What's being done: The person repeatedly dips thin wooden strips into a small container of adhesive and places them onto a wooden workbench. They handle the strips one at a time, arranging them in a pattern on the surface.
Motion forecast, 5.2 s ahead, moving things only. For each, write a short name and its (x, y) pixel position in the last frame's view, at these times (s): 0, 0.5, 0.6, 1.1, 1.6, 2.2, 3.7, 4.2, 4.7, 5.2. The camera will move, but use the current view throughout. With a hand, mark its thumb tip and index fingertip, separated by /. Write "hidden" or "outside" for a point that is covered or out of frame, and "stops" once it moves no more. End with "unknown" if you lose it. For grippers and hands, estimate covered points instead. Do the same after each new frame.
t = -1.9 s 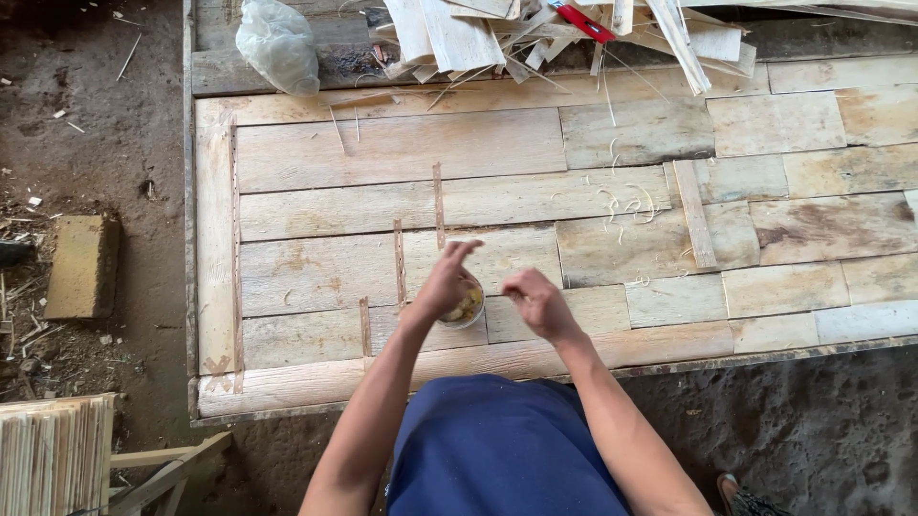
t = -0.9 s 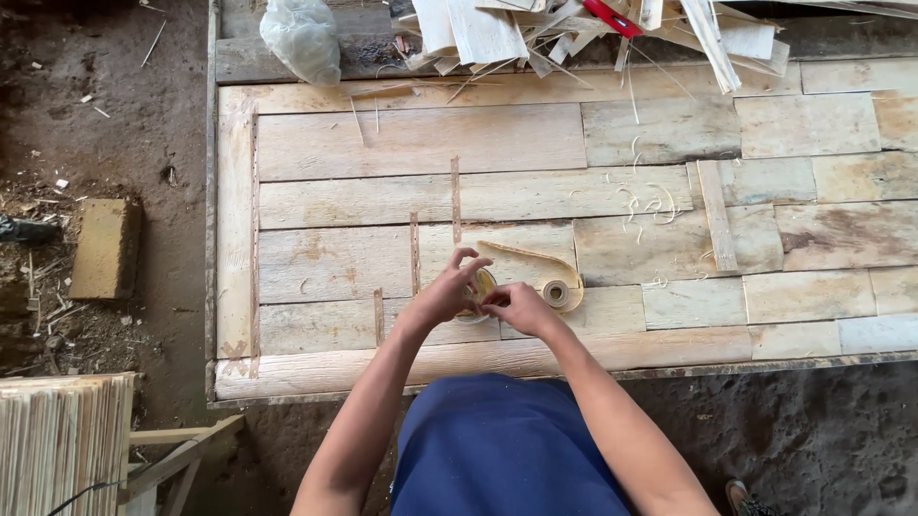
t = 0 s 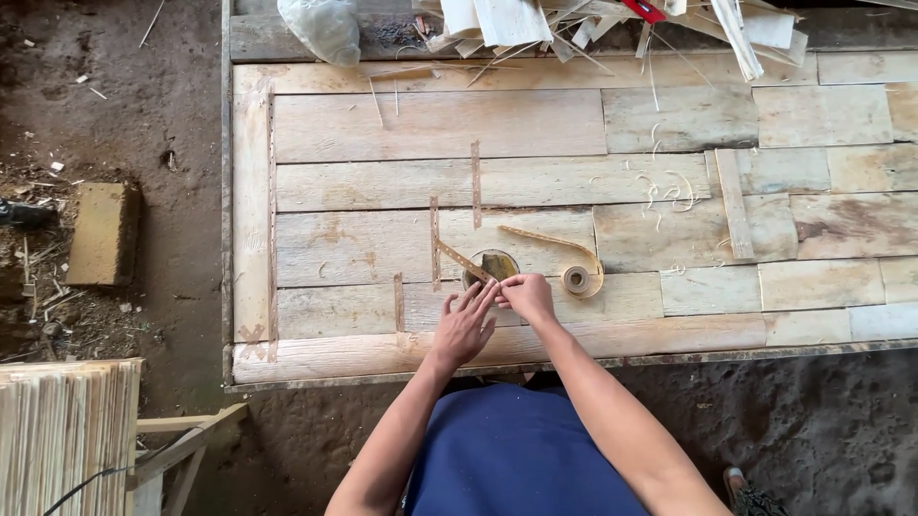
small round adhesive container: (492, 274) (492, 274) (492, 274) (492, 274) (492, 274) (492, 274) (492, 274) (437, 241) stops
thin brown tape strip: (463, 262) (462, 265) (462, 265) (463, 264) (463, 266) (472, 269) (589, 282) (589, 297) (550, 306) (553, 302)
left hand: (493, 321)/(499, 285) (488, 320)/(491, 277) (489, 322)/(493, 280) (485, 320)/(499, 280) (488, 318)/(493, 267) (486, 317)/(489, 264) (487, 303)/(496, 300) (443, 264)/(446, 260) (556, 307)/(560, 301) (550, 308)/(552, 299)
right hand: (504, 292)/(496, 286) (500, 292)/(492, 296) (501, 291)/(492, 295) (507, 289)/(500, 291) (504, 291)/(495, 290) (506, 294)/(501, 293) (610, 299)/(605, 297) (599, 306)/(595, 307) (571, 300)/(573, 325) (566, 300)/(568, 310)

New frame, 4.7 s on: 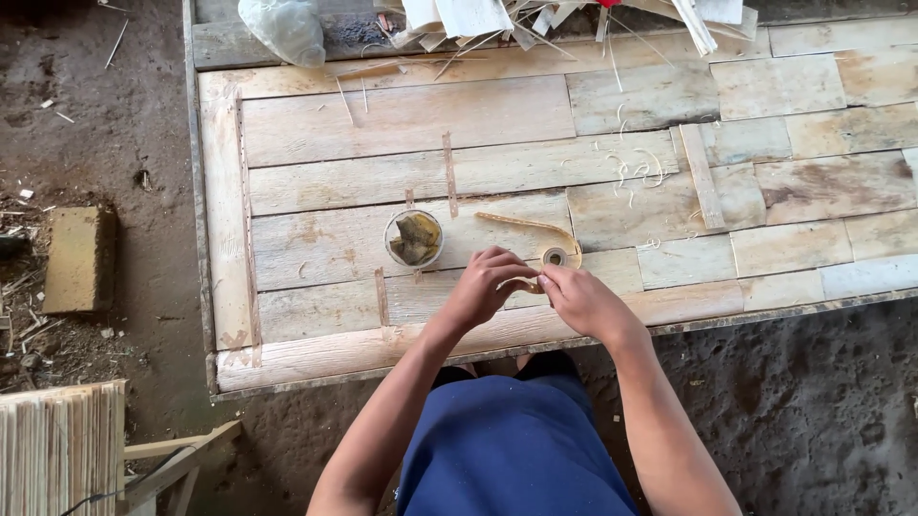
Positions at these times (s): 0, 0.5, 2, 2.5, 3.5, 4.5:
thin brown tape strip: (524, 284) (527, 279) (518, 265) (516, 275) (503, 288) (503, 292)
left hand: (530, 285)/(534, 278) (525, 287)/(526, 277) (501, 278)/(496, 244) (501, 291)/(498, 258) (511, 326)/(498, 315) (508, 328)/(500, 320)
right hand: (543, 275)/(547, 299) (538, 275)/(541, 286) (539, 258)/(538, 255) (538, 266)/(539, 263) (511, 265)/(499, 249) (498, 256)/(498, 255)

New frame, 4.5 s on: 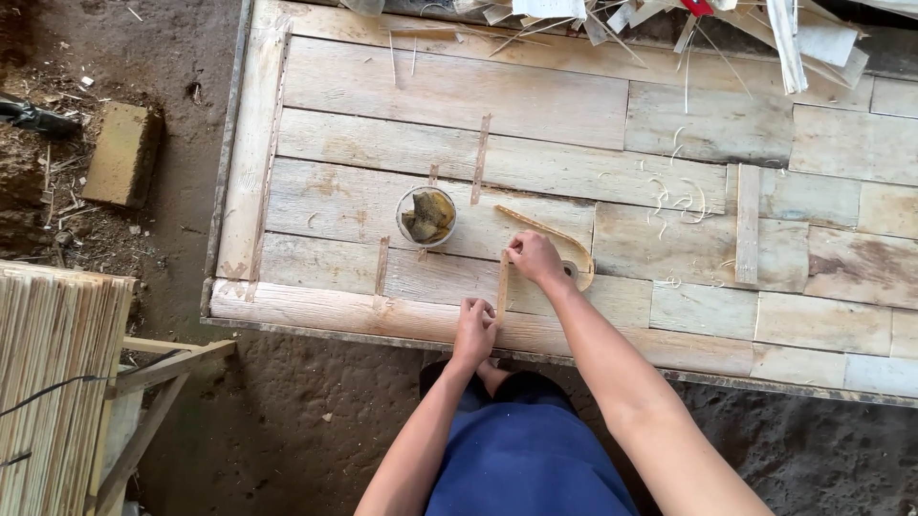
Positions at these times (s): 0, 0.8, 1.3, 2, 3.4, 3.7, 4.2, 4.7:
left hand: (497, 327)/(491, 317) (498, 324)/(491, 317) (497, 325)/(491, 317) (493, 322)/(488, 314) (485, 342)/(496, 323) (485, 349)/(501, 324) (484, 344)/(501, 320) (488, 336)/(495, 325)
right hand: (508, 252)/(508, 251) (507, 253)/(511, 250) (526, 286)/(503, 265) (527, 318)/(500, 300) (517, 336)/(498, 321) (519, 317)/(496, 296) (512, 321)/(493, 296) (503, 306)/(495, 271)

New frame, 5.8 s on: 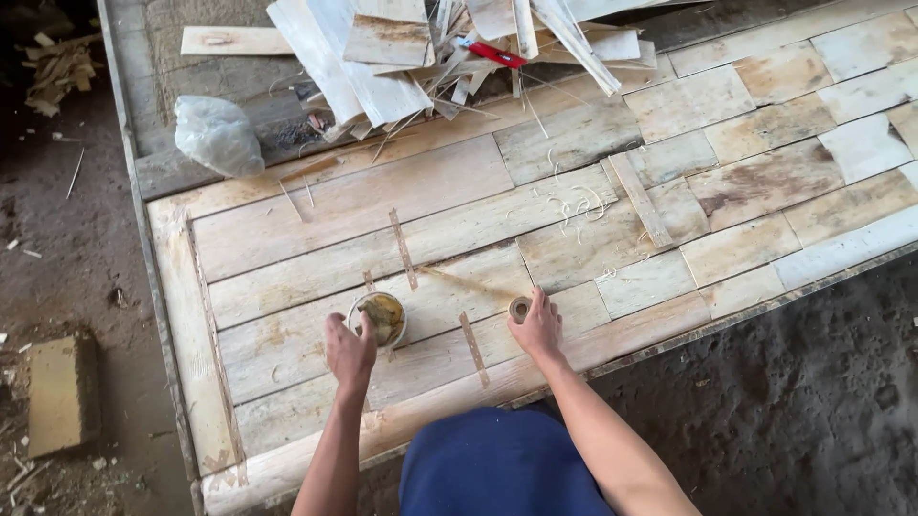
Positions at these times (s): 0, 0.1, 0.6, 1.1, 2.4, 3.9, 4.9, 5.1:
small round adhesive container: (377, 320) (377, 322) (404, 318) (518, 329) stops
roll of brown tape: (521, 308) (520, 309) (536, 313) (578, 291) (575, 298) (583, 294) (576, 284) (585, 270)
thin brown tape strip: hidden hidden hidden hidden (516, 236) (479, 334) (513, 310) (519, 306)
left hand: (364, 315)/(346, 320) (360, 320)/(344, 320) (378, 339)/(378, 313) (492, 331)/(498, 313) (534, 282)/(516, 258) (556, 307)/(570, 270) (551, 295)/(566, 257) (521, 295)/(523, 253)
right hand: (510, 317)/(532, 291) (508, 320)/(530, 294) (520, 317)/(526, 308) (555, 288)/(561, 282) (567, 316)/(564, 308) (563, 307)/(561, 303) (560, 296)/(558, 294) (566, 281)/(562, 276)

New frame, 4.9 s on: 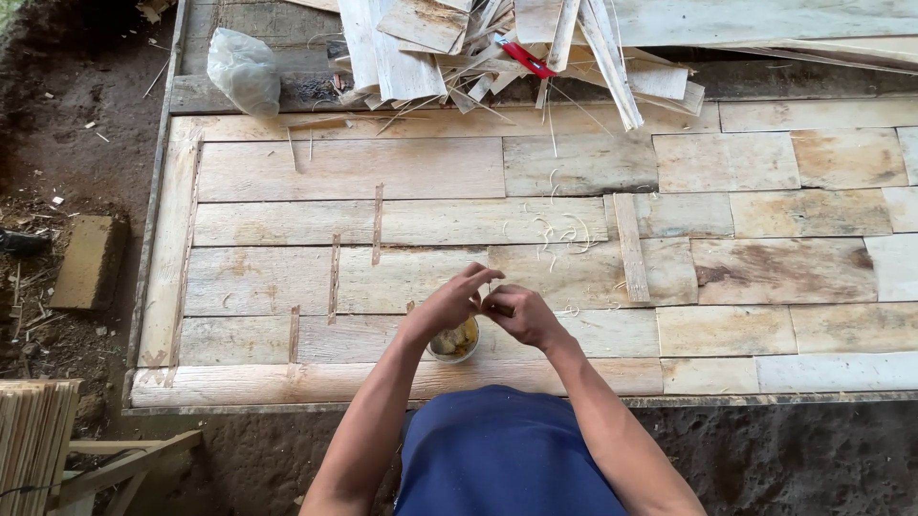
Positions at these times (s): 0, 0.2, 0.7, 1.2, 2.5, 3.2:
roll of brown tape: (501, 305) (517, 295) (572, 293) (584, 287) (583, 312) (583, 312)
thin brown tape strip: (435, 311) (444, 309) (422, 315) (446, 309) (435, 321) (472, 299)
left hand: (476, 308)/(503, 275) (450, 300)/(465, 258) (450, 290)/(451, 251) (466, 300)/(466, 257) (446, 313)/(441, 277) (476, 305)/(479, 266)
right hand: (485, 312)/(483, 310) (499, 300)/(496, 294) (557, 296)/(568, 291) (559, 302)/(583, 281) (488, 308)/(492, 305) (513, 277)/(512, 274)

